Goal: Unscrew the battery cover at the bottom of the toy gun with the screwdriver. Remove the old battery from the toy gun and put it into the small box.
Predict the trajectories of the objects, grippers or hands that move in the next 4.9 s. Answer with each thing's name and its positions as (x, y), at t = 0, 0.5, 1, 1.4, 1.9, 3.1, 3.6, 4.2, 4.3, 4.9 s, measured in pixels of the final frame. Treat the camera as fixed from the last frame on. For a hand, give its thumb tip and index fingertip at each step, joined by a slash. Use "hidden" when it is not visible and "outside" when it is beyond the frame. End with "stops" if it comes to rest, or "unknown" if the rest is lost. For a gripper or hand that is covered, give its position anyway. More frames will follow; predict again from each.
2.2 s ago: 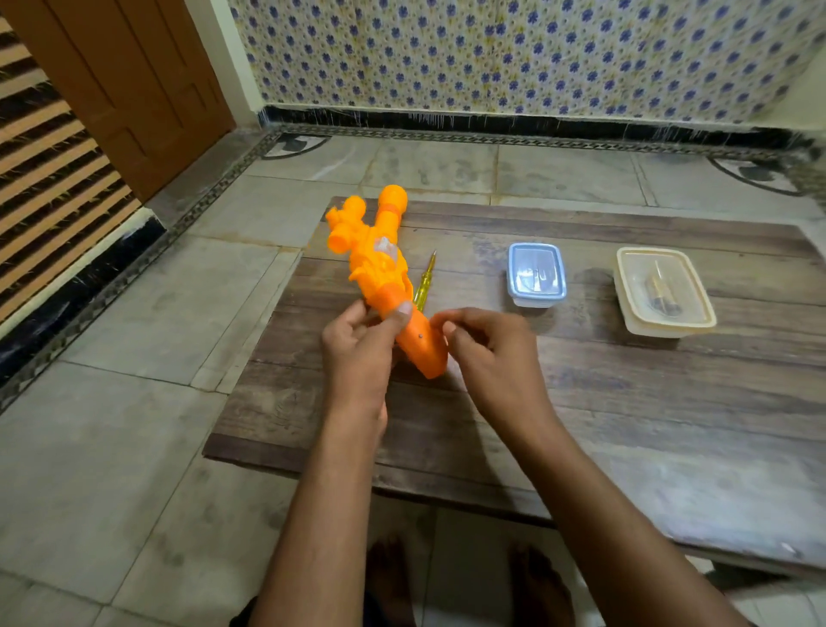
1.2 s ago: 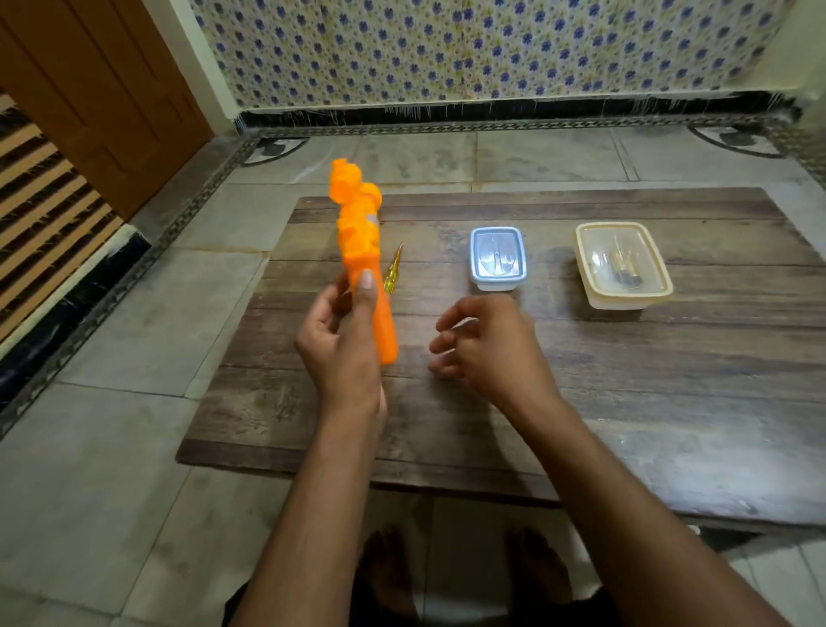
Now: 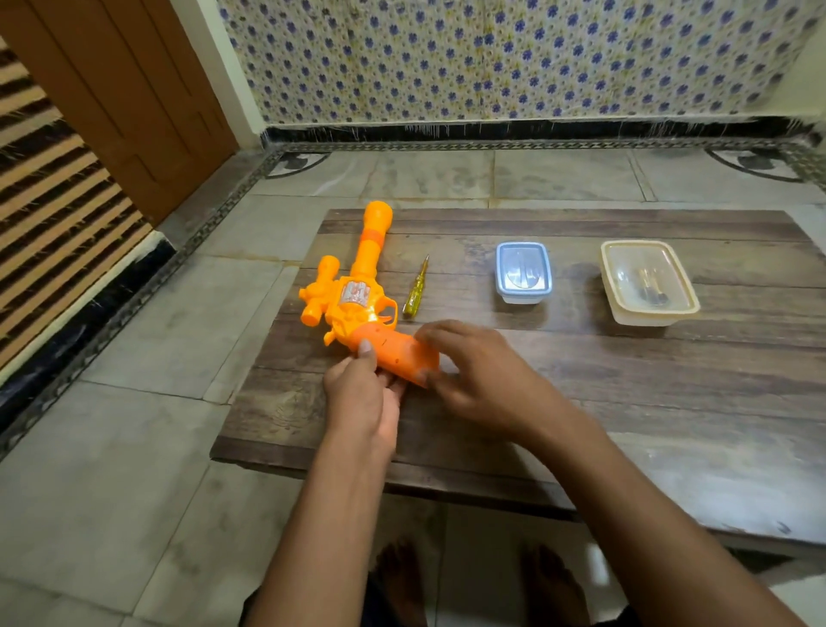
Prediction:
orange toy gun: (357, 303) (366, 290) (373, 289) (368, 290) (367, 296) (368, 289) (354, 296) stops
orange battery cover: (407, 353) (402, 343) (411, 336) (420, 337) (513, 342) (545, 357) stops
yellow screwdriver: (417, 291) (417, 291) (417, 291) (417, 291) (417, 291) (417, 291) (417, 291) (420, 310) stops
AA battery: hidden hidden hidden hidden (423, 341) (423, 338) (403, 346) stops
AA battery: hidden hidden hidden hidden (419, 350) (418, 348) (401, 356) stops
left hand: (374, 343)/(379, 334) (391, 321)/(400, 324) (402, 321)/(407, 333) (397, 319)/(401, 328) (396, 323)/(393, 322) (396, 317)/(398, 318) (378, 322)/(377, 324) (373, 328)/(371, 326) stops
right hand: (425, 376)/(416, 343) (424, 374)/(410, 328) (425, 354)/(421, 333) (435, 384)/(422, 362) (543, 341)/(530, 346) (450, 329)/(440, 320) (437, 314)/(414, 291) (449, 319)/(439, 300) (442, 310)/(434, 293) (443, 278)/(445, 279)

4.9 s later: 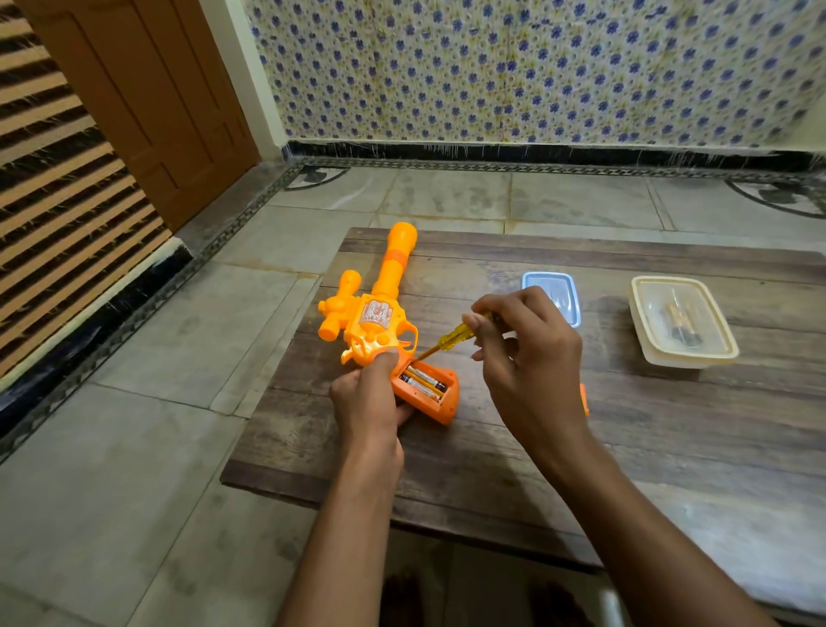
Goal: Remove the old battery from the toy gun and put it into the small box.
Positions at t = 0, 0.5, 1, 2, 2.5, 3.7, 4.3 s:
yellow screwdriver: (453, 337) (444, 337) (417, 304) (422, 261) (439, 283) (467, 340) (487, 350)
AA battery: (427, 379) (426, 378) (426, 378) (423, 371) hidden (450, 312) (450, 312)
right hand: (475, 311)/(476, 311) (452, 308)/(462, 315) (406, 271)/(415, 281) (407, 262)/(416, 276) (434, 302)/(442, 305) (467, 326)/(463, 314) (484, 351)/(494, 333)

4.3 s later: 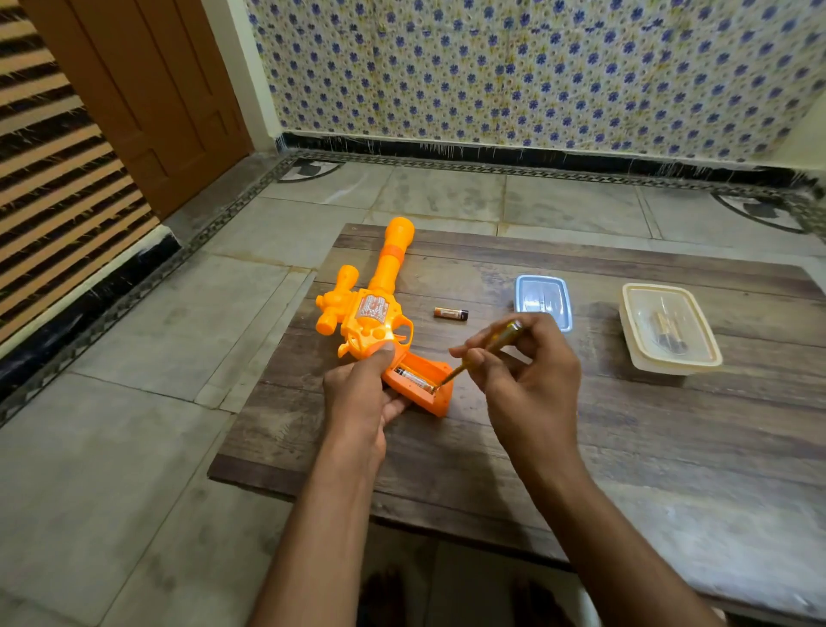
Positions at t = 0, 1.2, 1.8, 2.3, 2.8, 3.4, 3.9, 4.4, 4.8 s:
orange toy gun: (373, 317) (379, 315) (386, 306) (375, 307) (376, 300) (472, 268) (490, 268) (382, 279) (365, 327)
yellow screwdriver: (483, 352) (467, 321) (435, 302) (413, 294) (421, 285) stops
AA battery: (414, 380) (451, 336) (451, 319) stops
AA battery: hidden hidden (424, 376) (409, 374) (413, 364) hidden hidden (473, 336) (443, 337)
left hand: (394, 349)/(388, 348) (399, 346)/(397, 349) (409, 333)/(412, 350) (394, 338)/(398, 345) (398, 339)/(404, 336) (490, 311)/(456, 293) (510, 308)/(477, 292) (380, 314)/(389, 322) (373, 366)/(387, 375)
right hand: (479, 352)/(490, 335) (469, 336)/(467, 327) (463, 315)/(438, 291) (427, 285)/(412, 285) (448, 324)/(425, 320) (470, 349)/(444, 338) (487, 366)/(475, 352) (484, 348)/(467, 333) (457, 337)/(454, 334)

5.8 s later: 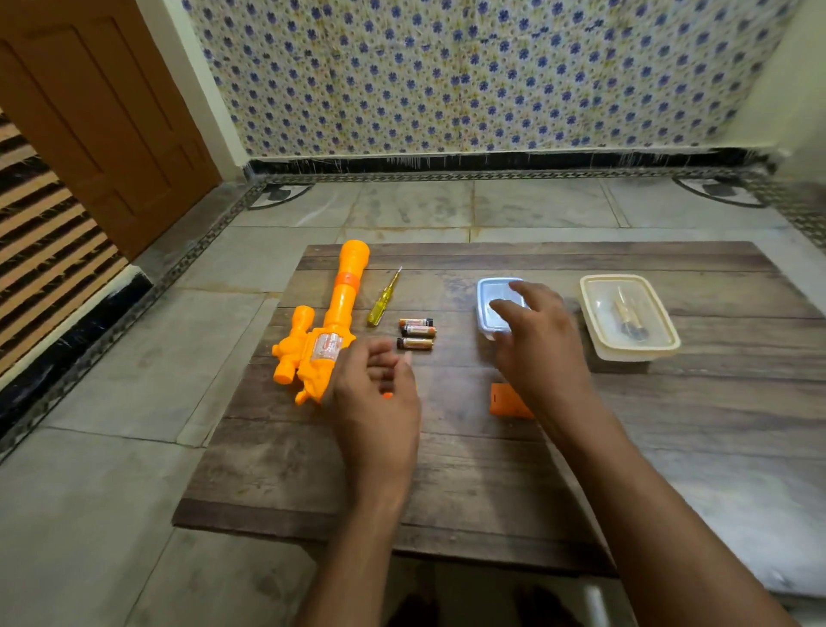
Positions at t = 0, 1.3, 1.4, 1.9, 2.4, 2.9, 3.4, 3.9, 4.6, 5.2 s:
small white plastic box: (494, 321) (474, 328) (470, 324) (480, 317) (469, 309) (468, 316) (468, 319) (482, 321) (504, 319) (494, 336)
blue plastic lid: (498, 304) (475, 307) (476, 308) (481, 292) (475, 289) (480, 286) (498, 264) (488, 278) stops
left hand: (402, 356)/(396, 347) (448, 302)/(478, 305) (446, 302)/(462, 296) (456, 284)/(479, 282) (440, 280)/(468, 276) (438, 284)/(468, 290) (434, 299)/(461, 303) (451, 291)/(471, 301) (418, 336)/(444, 302) (453, 339)/(443, 310)
right hand: (505, 343)/(498, 321) (515, 338)/(512, 321) (504, 337)/(505, 319) (520, 311)/(506, 307) (508, 320)/(502, 295) (544, 309)/(512, 282) (532, 265)/(535, 251) (525, 268)/(530, 276) (533, 316)/(538, 336) (516, 321)/(525, 315)

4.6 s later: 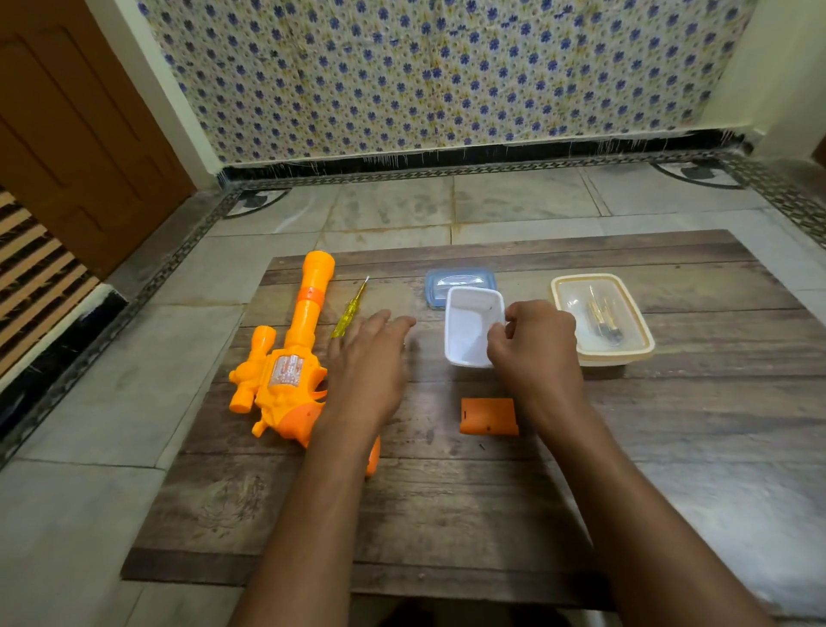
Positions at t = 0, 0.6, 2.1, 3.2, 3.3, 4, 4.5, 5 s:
small white plastic box: (472, 328) (465, 347) (475, 346) (467, 338) (468, 338) (459, 339) stops
blue plastic lid: (460, 284) (460, 284) (460, 284) (460, 284) (460, 284) (460, 284) (446, 286) (445, 271)
left hand: (385, 352)/(411, 313) (422, 352)/(411, 321) (465, 324)/(463, 323) (458, 337)/(460, 330) (459, 339)/(463, 330) (440, 341)/(435, 317) (436, 334)/(432, 314) (437, 332)/(433, 318)
right hand: (502, 324)/(508, 345) (485, 331)/(495, 323) (484, 338)/(480, 353) (491, 347)/(486, 362) (491, 345)/(485, 362) (507, 314)/(490, 296) (487, 298)/(470, 289) (484, 281)/(469, 271)

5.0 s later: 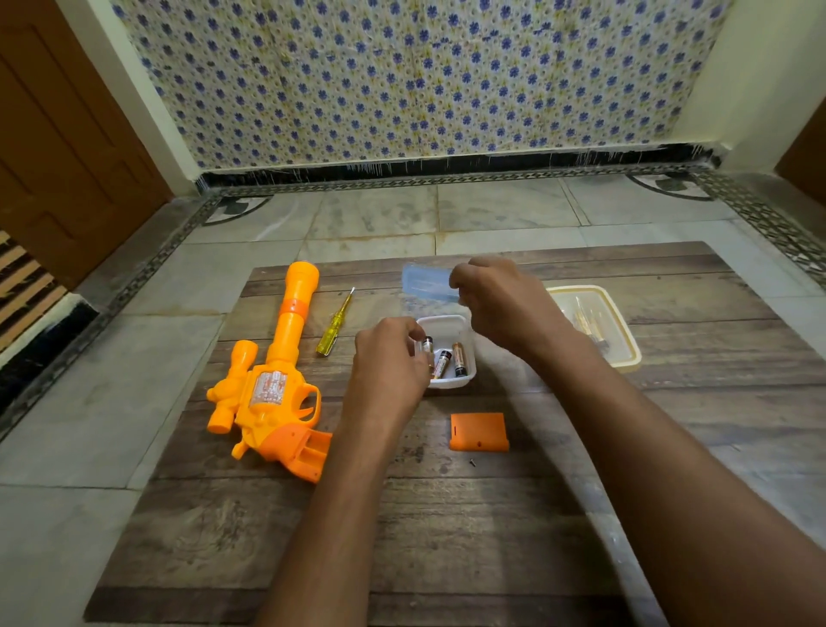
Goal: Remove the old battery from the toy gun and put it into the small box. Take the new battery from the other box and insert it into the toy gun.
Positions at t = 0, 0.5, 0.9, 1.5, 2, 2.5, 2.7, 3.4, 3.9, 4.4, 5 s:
small white plastic box: (445, 352) (445, 365) (446, 358) (438, 354) (466, 369) (458, 363) (454, 347) (471, 330) (477, 331) (490, 320) (490, 320)
blue plastic lid: (432, 283) (442, 310) (444, 341) (437, 342) (464, 355) (457, 347) (453, 332) (470, 317) (475, 317) (482, 307) (482, 307)
cream lidded box of batteries: (596, 327) (596, 327) (596, 327) (596, 327) (596, 327) (596, 327) (596, 327) (596, 327) (587, 322) (569, 306) (439, 318)
left hand: (425, 345)/(421, 330) (413, 306)/(423, 305) (418, 334)/(420, 356) (404, 309)/(407, 325) (433, 302)/(447, 346) (415, 297)/(432, 335) (418, 298)/(425, 316) (463, 345)/(454, 312) (461, 347)/(458, 305) (486, 307)/(496, 309) (399, 292)/(429, 301)
right hand: (472, 293)/(457, 283) (469, 333)/(464, 326) (470, 341)/(476, 353) (459, 332)/(452, 337) (485, 290)/(477, 343) (456, 331)/(446, 335) (457, 318)/(465, 312) (493, 333)/(486, 331) (538, 372)/(549, 323) (554, 313)/(559, 296) (458, 344)/(455, 307)

